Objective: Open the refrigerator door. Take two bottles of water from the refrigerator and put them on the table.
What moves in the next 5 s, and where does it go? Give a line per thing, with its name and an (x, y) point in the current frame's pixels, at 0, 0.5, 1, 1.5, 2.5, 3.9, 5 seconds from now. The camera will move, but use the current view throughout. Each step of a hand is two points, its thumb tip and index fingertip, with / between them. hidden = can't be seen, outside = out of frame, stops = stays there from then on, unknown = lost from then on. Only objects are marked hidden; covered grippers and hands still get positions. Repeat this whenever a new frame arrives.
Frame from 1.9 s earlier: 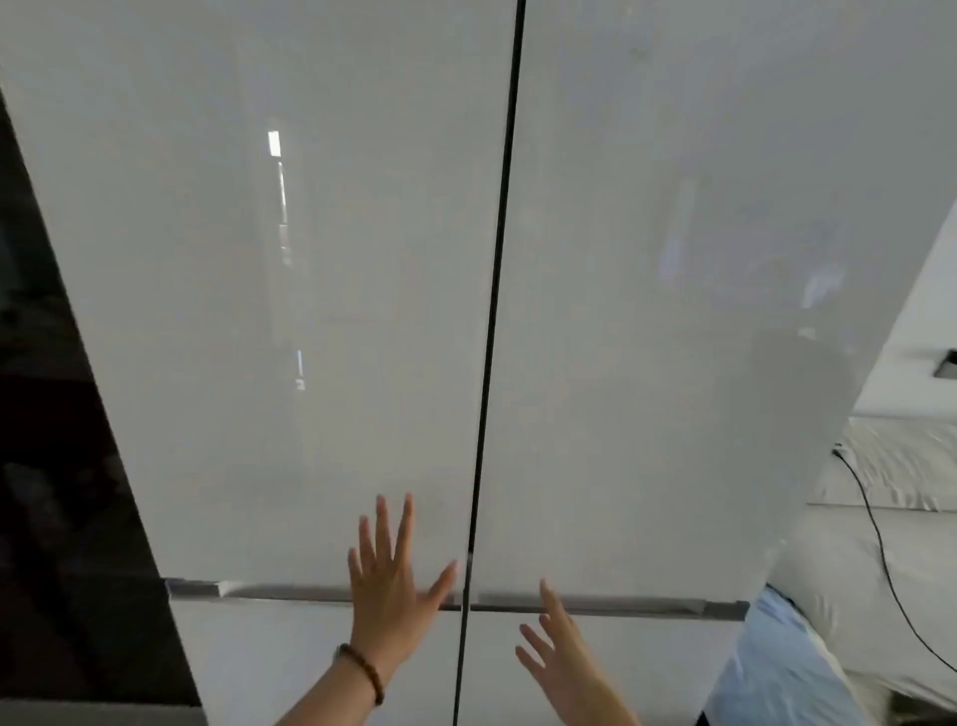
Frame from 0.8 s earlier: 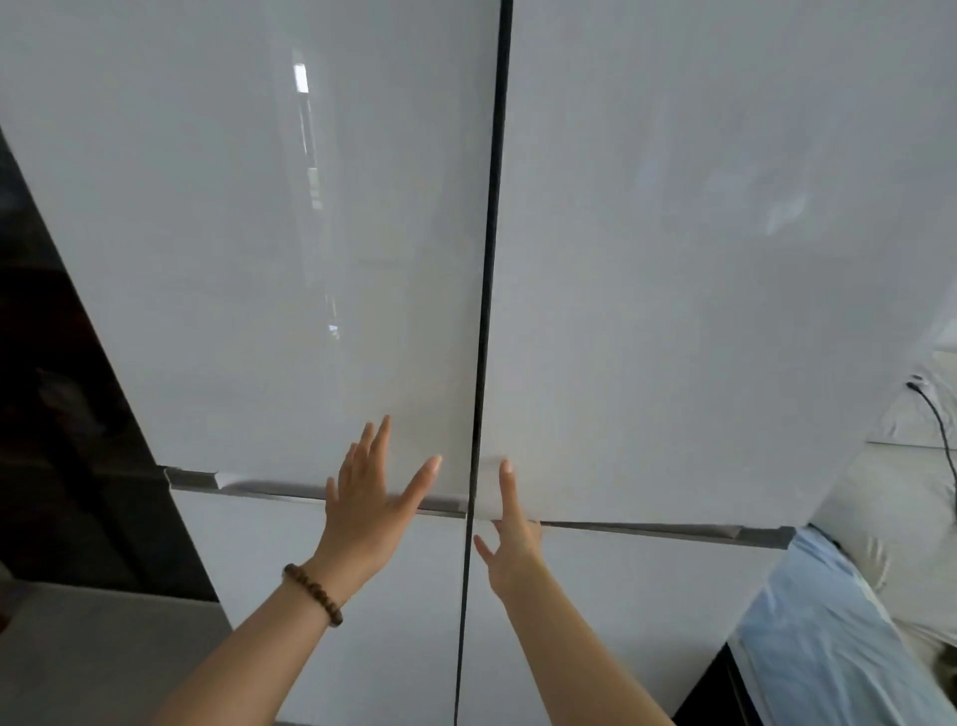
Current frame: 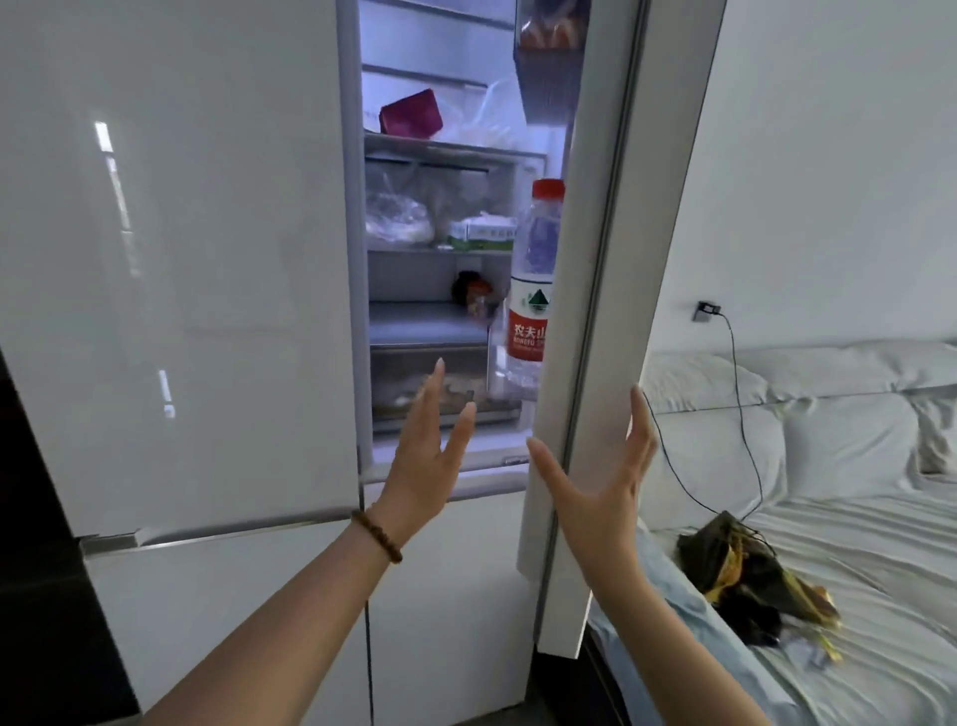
right white refrigerator door: (606, 299) (703, 261) (701, 262) (550, 444) (550, 444) (550, 444) hidden
left white refrigerator door: (179, 269) (179, 269) (179, 269) (179, 269) (221, 343) (207, 349) outside
left hand: (476, 404)/(446, 359) (683, 366)/(658, 358) (783, 375)/(750, 361) (557, 397)/(529, 391) (273, 476)/(257, 512) (241, 472)/(160, 469) outside
right hand: (529, 445)/(632, 385) (737, 391)/(844, 346) (808, 382)/(900, 343) (687, 375)/(727, 312) (328, 401)/(367, 375) (307, 442)/(335, 407) outside

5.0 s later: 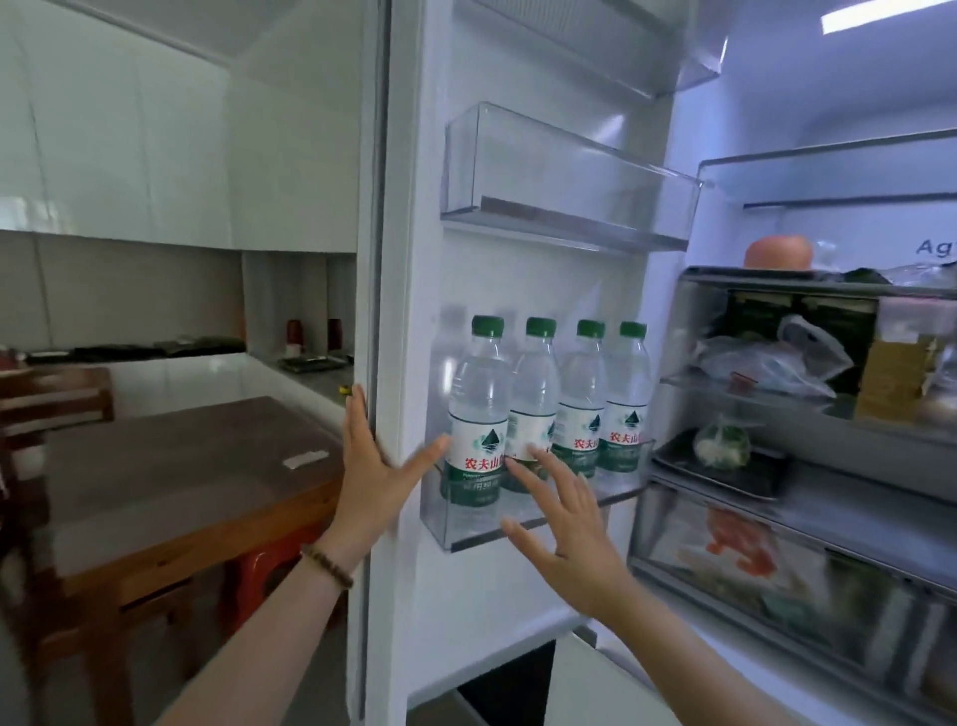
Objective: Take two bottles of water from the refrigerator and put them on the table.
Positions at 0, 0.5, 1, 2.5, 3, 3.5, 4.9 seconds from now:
left white refrigerator door: (516, 337) (487, 309) (226, 328) stops
green-capped water bottle: (478, 419) (478, 419) (436, 395) (20, 368) (46, 438) (86, 454) (100, 477)
green-capped water bottle: (532, 407) (532, 407) (487, 406) (150, 388) (126, 432) (131, 448) (135, 475)
left hand: (450, 438)/(363, 379) (396, 396)/(352, 357) (457, 336)/(427, 302) (5, 282)/(11, 275) (53, 393)/(53, 391) (94, 425)/(90, 423) (107, 450)/(87, 451)
right hand: (505, 520)/(507, 456) (439, 470)/(448, 430) (492, 349)/(510, 317) (95, 311)/(111, 301) (86, 389)/(97, 384) (105, 420)/(115, 411) (115, 451)/(126, 446)

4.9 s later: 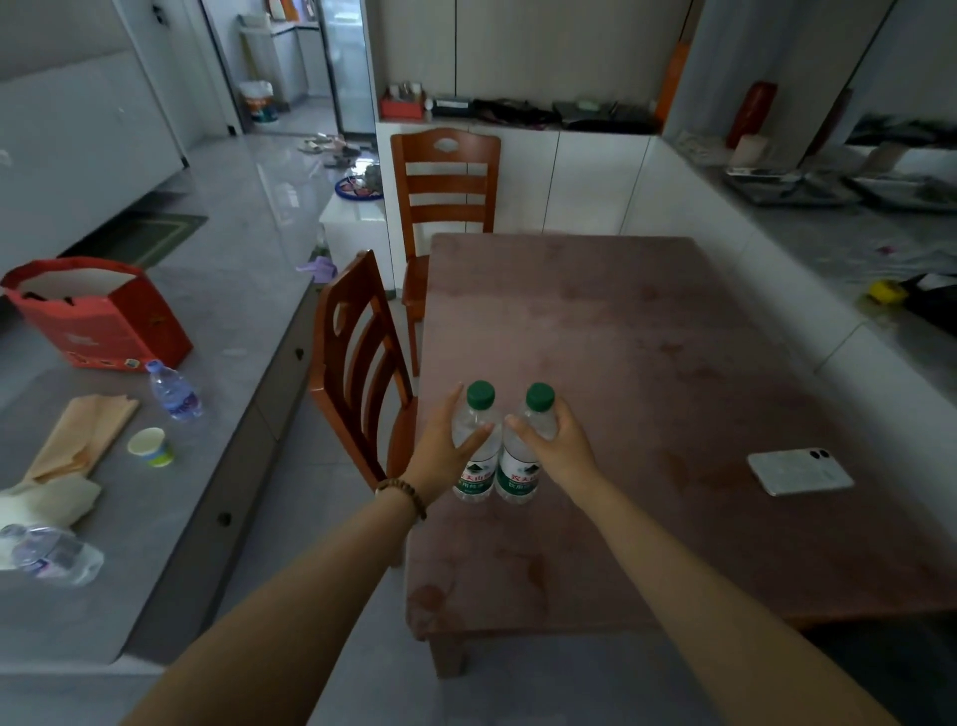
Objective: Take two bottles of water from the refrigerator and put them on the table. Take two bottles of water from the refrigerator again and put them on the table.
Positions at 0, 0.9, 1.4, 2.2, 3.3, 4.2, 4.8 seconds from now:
green-capped water bottle: (477, 443) (486, 423) stops
green-capped water bottle: (525, 445) (531, 425) stops
left hand: (498, 421)/(466, 385) outside unknown
right hand: (508, 416)/(524, 396) outside unknown

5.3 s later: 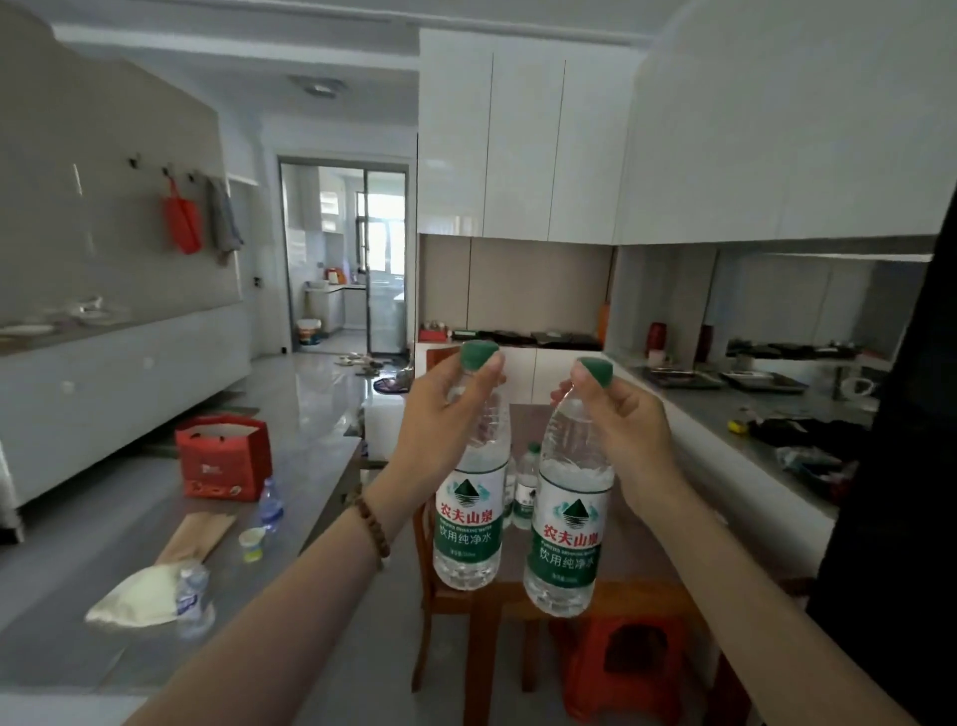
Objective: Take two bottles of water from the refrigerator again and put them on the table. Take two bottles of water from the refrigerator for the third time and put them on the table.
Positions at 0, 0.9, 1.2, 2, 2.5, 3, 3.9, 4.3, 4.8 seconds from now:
green-capped water bottle: (473, 469) (497, 484) (499, 491) (505, 493) stops
green-capped water bottle: (573, 488) (539, 487) (532, 494) stops
left hand: (498, 356)/(504, 364) (512, 454)/(510, 453) (511, 463)/(509, 462) (519, 467)/(516, 468) (535, 438)/(527, 430) (616, 490)/(623, 486) unknown
right hand: (568, 372)/(555, 383) (531, 452)/(538, 450) (524, 463)/(528, 460) (527, 471)/(530, 467) (560, 457)/(569, 442) (689, 527)/(734, 521) unknown

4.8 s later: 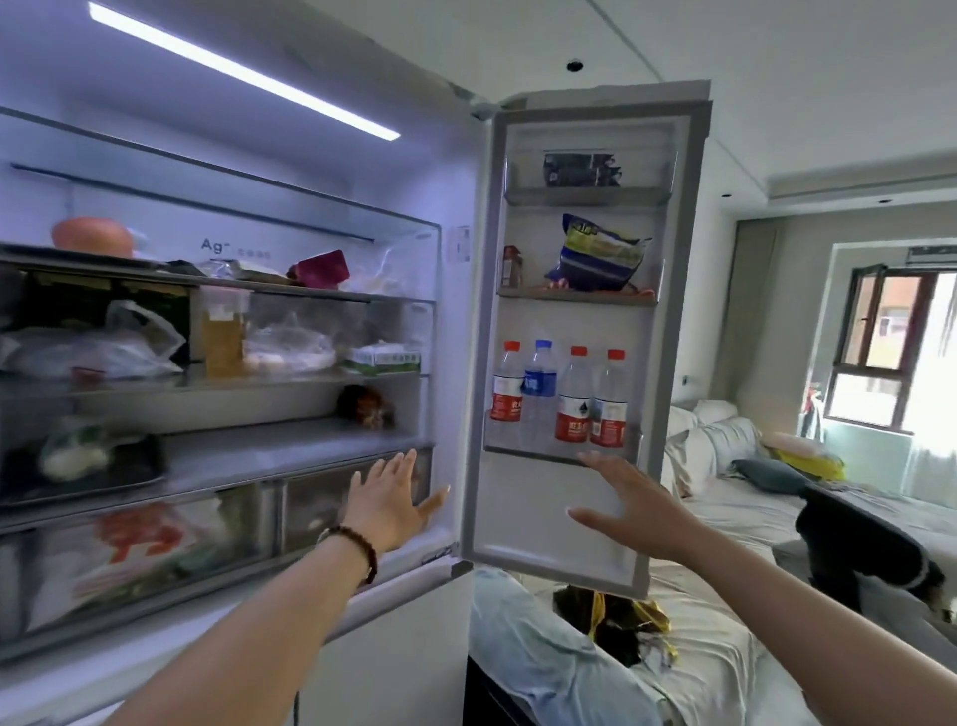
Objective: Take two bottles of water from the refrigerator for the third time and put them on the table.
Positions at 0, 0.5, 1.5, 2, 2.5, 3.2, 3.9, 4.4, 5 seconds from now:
red-capped water bottle: (508, 388) (508, 388) (507, 390) (502, 373) (466, 360) outside hidden hidden hidden
blue-capped water bottle: (540, 389) (540, 389) (535, 384) (532, 378) (514, 357) (170, 619) hidden hidden hidden
left hand: (446, 485)/(412, 446) (500, 415)/(473, 397) (517, 349)/(520, 351) (503, 333)/(507, 334) (470, 310)/(469, 313) outside unknown
right hand: (565, 511)/(577, 450) (559, 419)/(564, 384) (526, 347)/(539, 335) (528, 337)/(529, 340) (507, 299)/(506, 302) (23, 441)/(5, 459) unknown

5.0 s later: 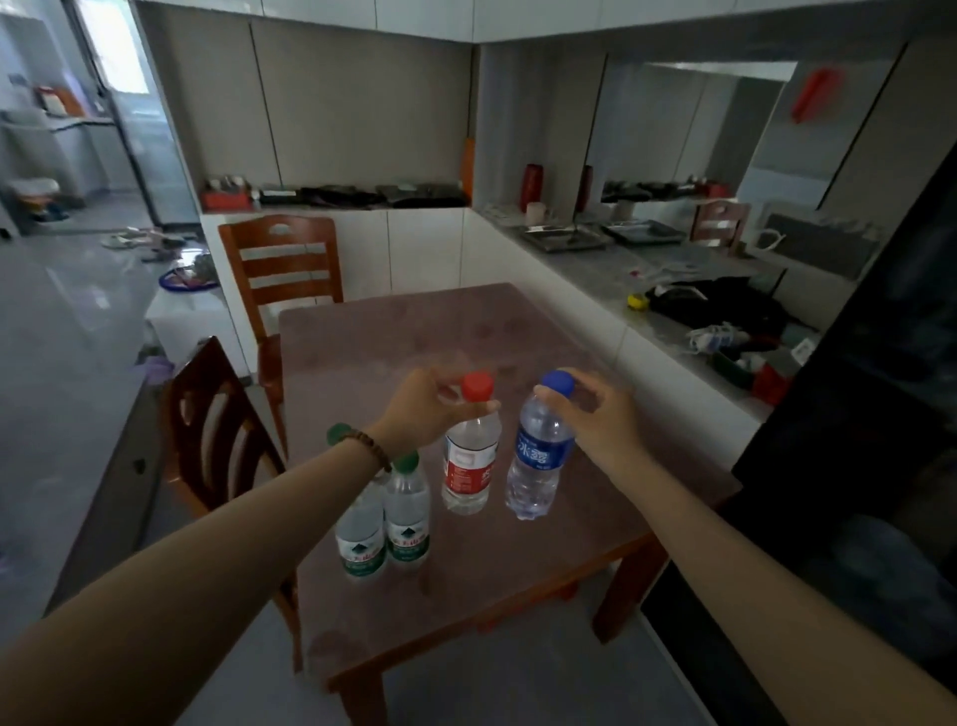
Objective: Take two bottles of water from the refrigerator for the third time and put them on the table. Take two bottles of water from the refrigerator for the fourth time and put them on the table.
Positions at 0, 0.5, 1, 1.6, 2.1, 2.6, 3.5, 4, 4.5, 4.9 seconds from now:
red-capped water bottle: (471, 446) (459, 420) (451, 425) (434, 424) (434, 424) hidden hidden hidden hidden hidden
blue-capped water bottle: (540, 448) (496, 410) (483, 419) (478, 427) (455, 442) hidden hidden hidden hidden hidden
left hand: (497, 407)/(488, 397) (456, 412)/(447, 398) (448, 426)/(438, 411) (453, 411)/(442, 394) (526, 482)/(530, 443) outside unknown
right hand: (534, 390)/(542, 374) (477, 392)/(481, 378) (462, 408)/(466, 392) (471, 416)/(476, 392) (650, 575)/(675, 552) unknown

